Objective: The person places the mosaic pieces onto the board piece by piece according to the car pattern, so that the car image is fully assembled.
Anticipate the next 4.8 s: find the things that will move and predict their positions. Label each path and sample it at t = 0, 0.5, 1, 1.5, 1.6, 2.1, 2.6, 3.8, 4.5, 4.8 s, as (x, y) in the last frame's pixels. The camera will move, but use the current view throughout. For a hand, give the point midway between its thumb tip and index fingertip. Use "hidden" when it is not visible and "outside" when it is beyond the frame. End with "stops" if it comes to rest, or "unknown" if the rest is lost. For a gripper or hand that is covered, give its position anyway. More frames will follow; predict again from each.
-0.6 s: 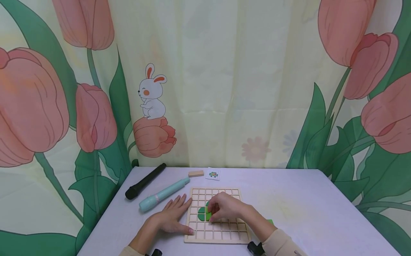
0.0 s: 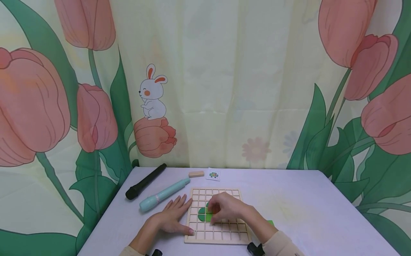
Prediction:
light green square tile: hidden hidden (260, 218) (260, 218) (260, 218) (260, 218) (260, 218) (257, 205) (238, 200) (234, 199)
right hand: (211, 218) (222, 205) (232, 203) (250, 206) (253, 210) (262, 219) (263, 220) (258, 205) (241, 201) (237, 200)

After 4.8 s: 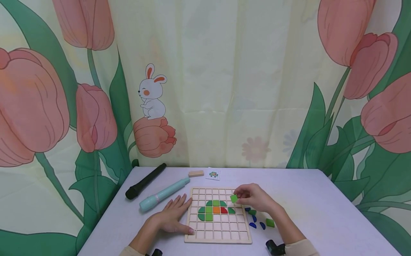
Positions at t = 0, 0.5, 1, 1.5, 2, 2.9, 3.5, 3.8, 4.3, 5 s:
light green square tile: (234, 198) (228, 202) (221, 209) (218, 215) stops
right hand: (236, 200) (230, 204) (223, 213) (221, 217) (220, 220) (225, 212) (240, 205) (249, 207) (262, 216) (270, 223)

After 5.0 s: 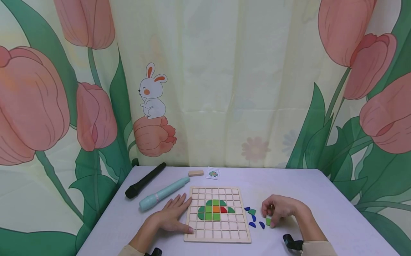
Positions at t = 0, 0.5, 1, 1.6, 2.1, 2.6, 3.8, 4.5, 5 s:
light green square tile: (268, 221) (266, 216) (263, 211) (256, 197) (247, 194) (239, 194) (226, 213) stops
right hand: (270, 223) (268, 219) (264, 211) (258, 199) (250, 196) (242, 195) (229, 216) (227, 219) (227, 219)

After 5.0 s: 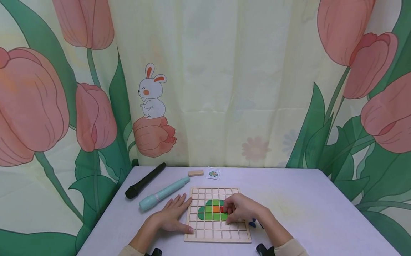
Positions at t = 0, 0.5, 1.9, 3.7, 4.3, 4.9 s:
dark green quarter-circle tile: (252, 212) (252, 212) (251, 211) (240, 198) (233, 202) (231, 212)
right hand: (227, 219) (234, 202) (254, 213) (240, 200) (231, 205) (232, 214)

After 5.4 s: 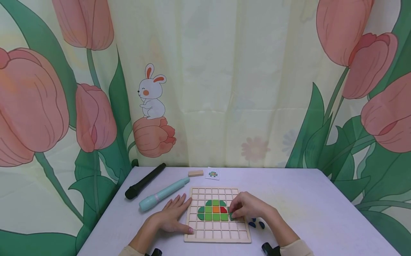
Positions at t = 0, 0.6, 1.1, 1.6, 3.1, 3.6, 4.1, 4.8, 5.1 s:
blue semicircle tile: (254, 219) (254, 219) (254, 219) (254, 219) (253, 217) (251, 215) (239, 207) (225, 207) (217, 213)
right hand: (233, 217) (233, 219) (233, 219) (233, 214) (255, 219) (253, 215) (242, 207) (228, 207) (220, 214)

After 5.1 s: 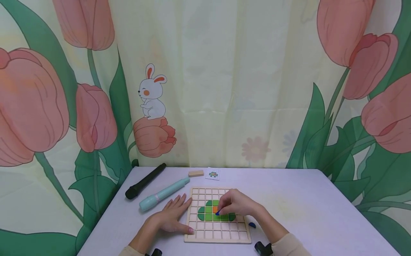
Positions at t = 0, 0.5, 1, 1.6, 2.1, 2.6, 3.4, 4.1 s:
blue semicircle tile: (218, 213) (210, 225) stops
right hand: (220, 214) (213, 225) (211, 228) (209, 228) (209, 229) (221, 215) (246, 208) (252, 225)

